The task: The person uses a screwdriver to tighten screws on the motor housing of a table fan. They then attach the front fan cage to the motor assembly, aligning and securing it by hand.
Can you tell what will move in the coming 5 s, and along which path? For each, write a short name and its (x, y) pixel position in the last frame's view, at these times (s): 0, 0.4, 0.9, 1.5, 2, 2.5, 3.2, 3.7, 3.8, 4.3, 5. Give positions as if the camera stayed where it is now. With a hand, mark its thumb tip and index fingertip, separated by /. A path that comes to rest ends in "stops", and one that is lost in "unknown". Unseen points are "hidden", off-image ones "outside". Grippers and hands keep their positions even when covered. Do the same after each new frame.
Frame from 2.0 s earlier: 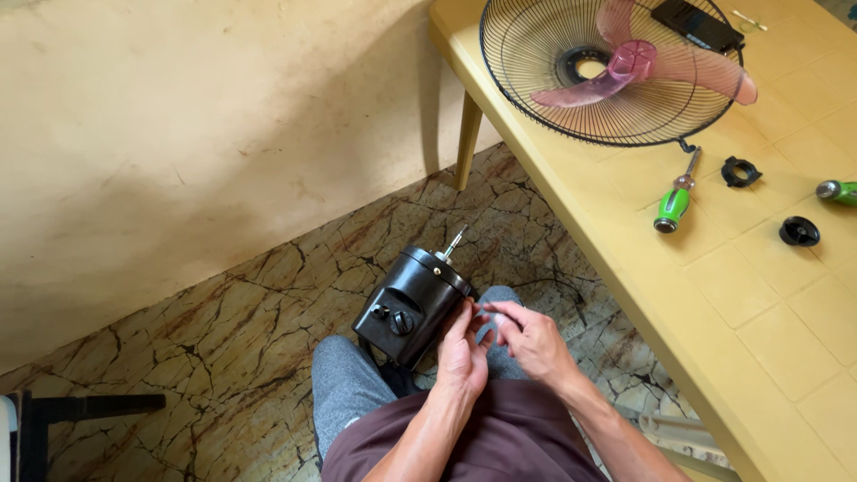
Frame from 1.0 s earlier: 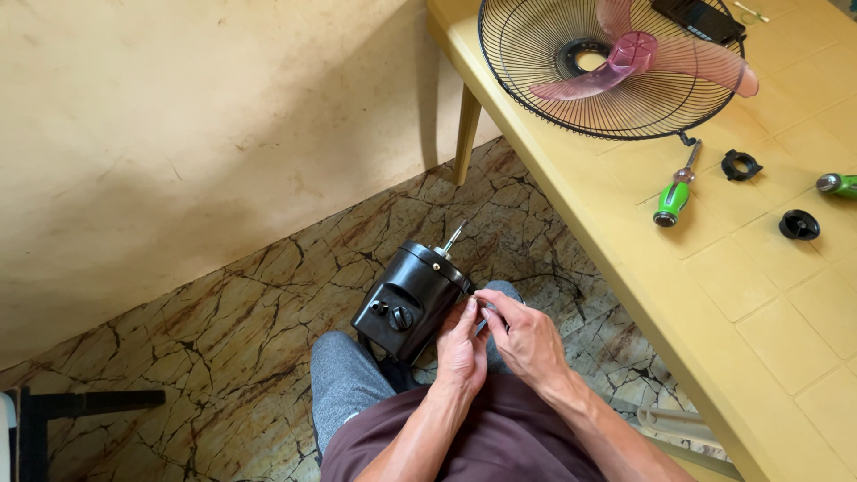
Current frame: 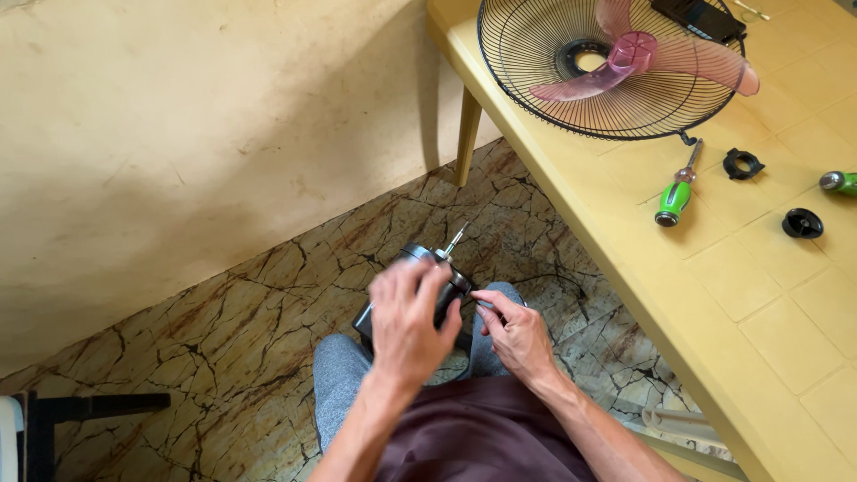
small red-handled screwdriver: (487, 305) (490, 305) (492, 305) (615, 274) (705, 258) (729, 267) (738, 267) (751, 284) stops
black fan motor with stand: (408, 303) (412, 299) (414, 299) (410, 318) (410, 318) (410, 318) (410, 318) (410, 318) (410, 318) (408, 291) (363, 282)
left hand: (459, 306)/(444, 266) (452, 321)/(446, 248) (462, 314)/(446, 243) (597, 307)/(606, 253) (682, 316)/(689, 265) (679, 316)/(686, 265) (639, 306)/(638, 254) (534, 291)/(510, 218) (496, 311)/(456, 219) (430, 332)/(396, 242) (365, 321)/(397, 232)
right hand: (481, 309)/(472, 294) (482, 309)/(474, 294) (486, 307)/(481, 294) (623, 278)/(621, 263) (720, 260)/(722, 252) (736, 268)/(749, 254) (735, 270)/(742, 278) (603, 236)/(602, 231) (560, 254)/(556, 248) (451, 276)/(426, 289) (436, 300)/(434, 292)

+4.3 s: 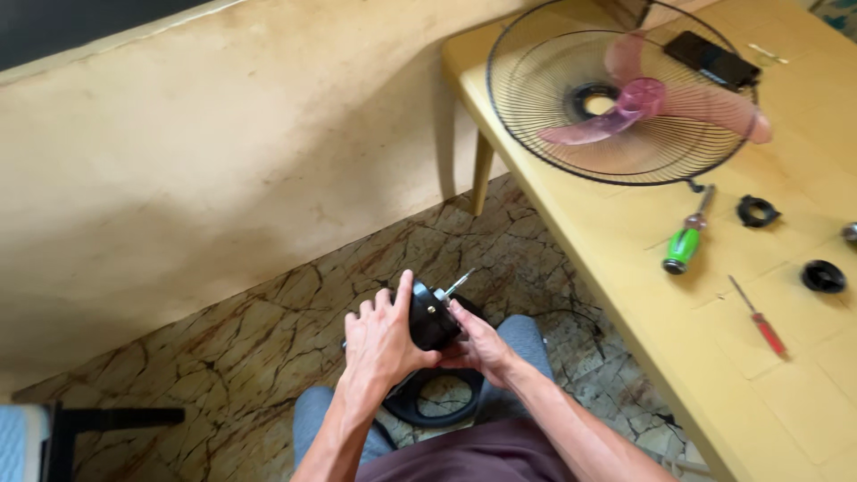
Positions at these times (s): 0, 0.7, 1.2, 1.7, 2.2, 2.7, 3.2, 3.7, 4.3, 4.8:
black fan motor with stand: (412, 321) (369, 310) (364, 315) stops
black plastic locking ring: (758, 212) (758, 212) (758, 212) (758, 212) (758, 212) (758, 212) (758, 212) (763, 229) (732, 251) (736, 270)
left hand: (431, 365)/(402, 273) (368, 351)/(403, 265) (489, 319)/(473, 265) (525, 340)/(504, 344) (528, 340)/(533, 322) (561, 358)/(568, 317) (560, 345)/(566, 303) (540, 346)/(542, 308) (526, 352)/(527, 313) (547, 333)/(551, 297)
right hand: (455, 308)/(432, 319) (440, 331)/(440, 322) (541, 279)/(532, 272) (620, 303)/(609, 326) (641, 313)/(627, 320) (729, 301)/(733, 291) (722, 268)/(747, 244) (725, 259)/(741, 235) (716, 265)/(736, 246) (717, 283)/(742, 264)

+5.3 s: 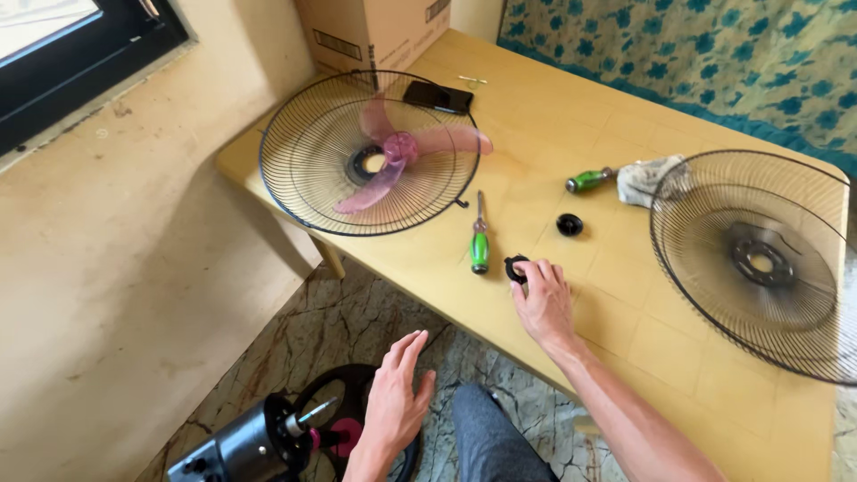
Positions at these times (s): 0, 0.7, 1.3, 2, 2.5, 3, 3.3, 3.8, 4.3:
black plastic locking ring: (517, 269) (537, 272) (553, 274) stops
black wire fan grille with clips: (371, 162) (371, 162) (401, 182) (377, 296) (384, 342) (372, 337) (350, 333) (327, 354) (320, 361)
pink three-blade fan propeller: (400, 149) (400, 149) (400, 149) (412, 272) (429, 312) (532, 270) (582, 280) (579, 266) (560, 261)
left hand: (429, 377)/(419, 335) (424, 387)/(412, 349) (406, 371)/(388, 337) (371, 394)/(348, 361) (384, 455)/(354, 409) (368, 456)/(334, 412) (355, 457)/(314, 412) outside/(291, 441) outside/(279, 451)
right hand: (512, 289)/(516, 271) (521, 268)/(531, 255) (457, 228)/(454, 231) (485, 359)/(478, 362) (418, 360)/(429, 343) (534, 322)/(527, 307) (589, 312)/(582, 304) (590, 297)/(583, 289) (569, 291)/(567, 282)

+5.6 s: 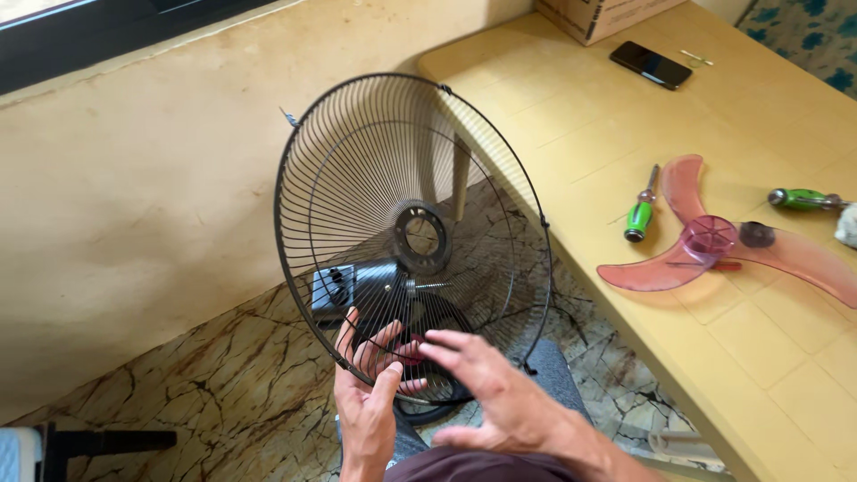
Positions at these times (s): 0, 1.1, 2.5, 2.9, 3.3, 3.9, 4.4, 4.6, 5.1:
black wire fan grille with clips: (420, 237) (438, 274) (422, 295) (420, 300) (416, 302) (421, 299) (412, 298) stops
left hand: (393, 366)/(352, 315) (391, 326)/(346, 276) (373, 346)/(353, 291) (394, 397)/(360, 325) (402, 396)/(364, 330) (381, 395)/(349, 332) (399, 406)/(354, 343) (405, 404)/(359, 345) (420, 399)/(371, 344)
right hand: (442, 437)/(427, 348) (464, 413)/(450, 384) (432, 447)/(410, 405) (446, 414)/(423, 361) (419, 402)/(398, 355) (420, 403)/(406, 352) (399, 389)/(385, 341) (402, 388)/(385, 340) (408, 388)/(393, 342)

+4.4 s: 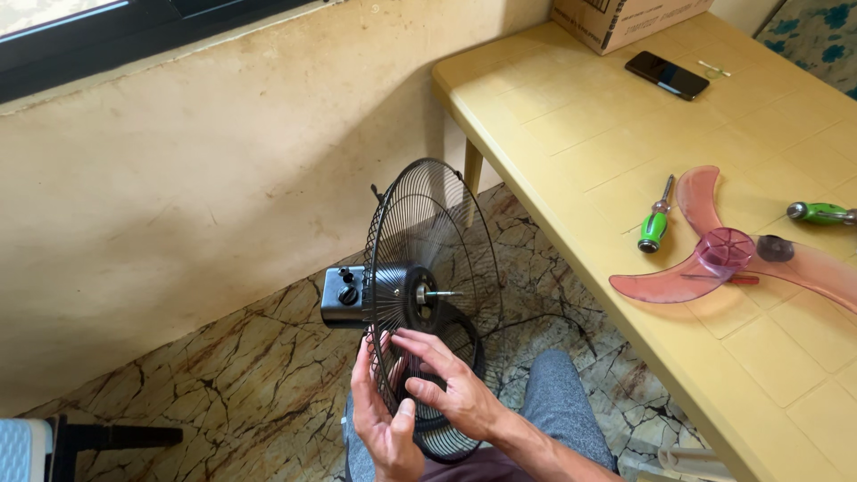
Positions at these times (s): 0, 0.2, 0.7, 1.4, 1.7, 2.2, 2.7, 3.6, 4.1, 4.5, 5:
black fan motor with stand: (367, 296) (367, 296) (367, 296) (367, 296) (367, 296) (367, 296) (367, 296) (367, 296) (368, 292) (367, 291) (352, 282)
black wire fan grille with clips: (423, 297) (423, 295) (426, 296) (431, 294) (434, 289) (433, 285) (432, 286) (439, 286) (430, 291) (431, 292) (416, 292)
left hand: (407, 403)/(366, 339) (413, 401)/(370, 340) (428, 396)/(382, 340) (413, 377)/(382, 313) (414, 341)/(387, 284) (399, 316)/(379, 265) (404, 311)/(382, 263) (385, 301)/(376, 285) (370, 287)/(366, 292) (366, 285)/(378, 288) (354, 274)/(366, 279)
right hand: (408, 385)/(395, 338) (411, 384)/(396, 338) (417, 385)/(403, 340) (411, 380)/(401, 326) (407, 363)/(403, 306) (393, 364)/(397, 305) (397, 353)/(401, 295) (454, 370)/(443, 286) (429, 384)/(423, 300) (421, 388)/(418, 308) (375, 402)/(390, 316)

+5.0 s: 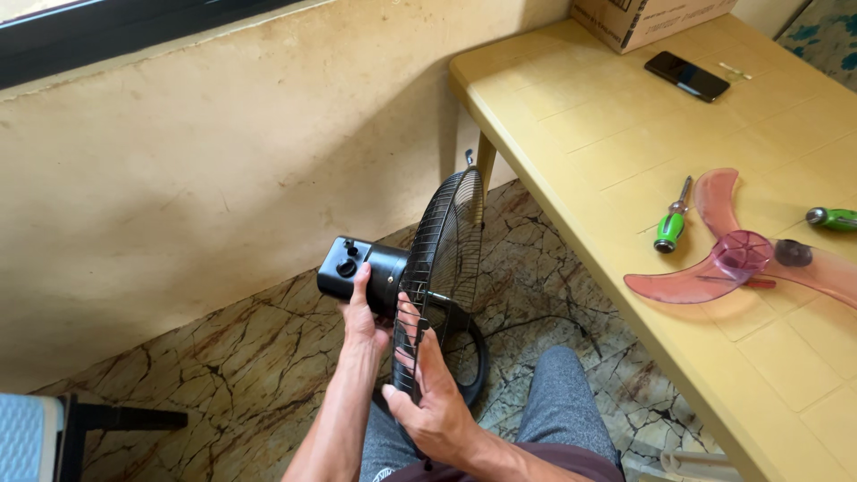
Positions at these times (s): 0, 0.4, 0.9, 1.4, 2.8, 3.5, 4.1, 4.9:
black fan motor with stand: (364, 274) (367, 265) (340, 268) stops
black wire fan grille with clips: (431, 285) (416, 296) (396, 292) (385, 294) (432, 300) (402, 305) (394, 311) (381, 294)
left hand: (366, 266)/(377, 272) (366, 261)/(365, 256) (329, 268)/(350, 278) (311, 349)/(326, 308) (349, 398)/(342, 374) (299, 412)/(303, 390) (294, 380)/(262, 346) (276, 394)/(291, 375)
right hand: (388, 393)/(405, 309) (337, 408)/(375, 313) (339, 386)/(368, 303) (317, 388)/(349, 298) (492, 288)/(516, 265) (507, 283)/(504, 282) (500, 241)/(495, 239) (477, 237)/(493, 213)

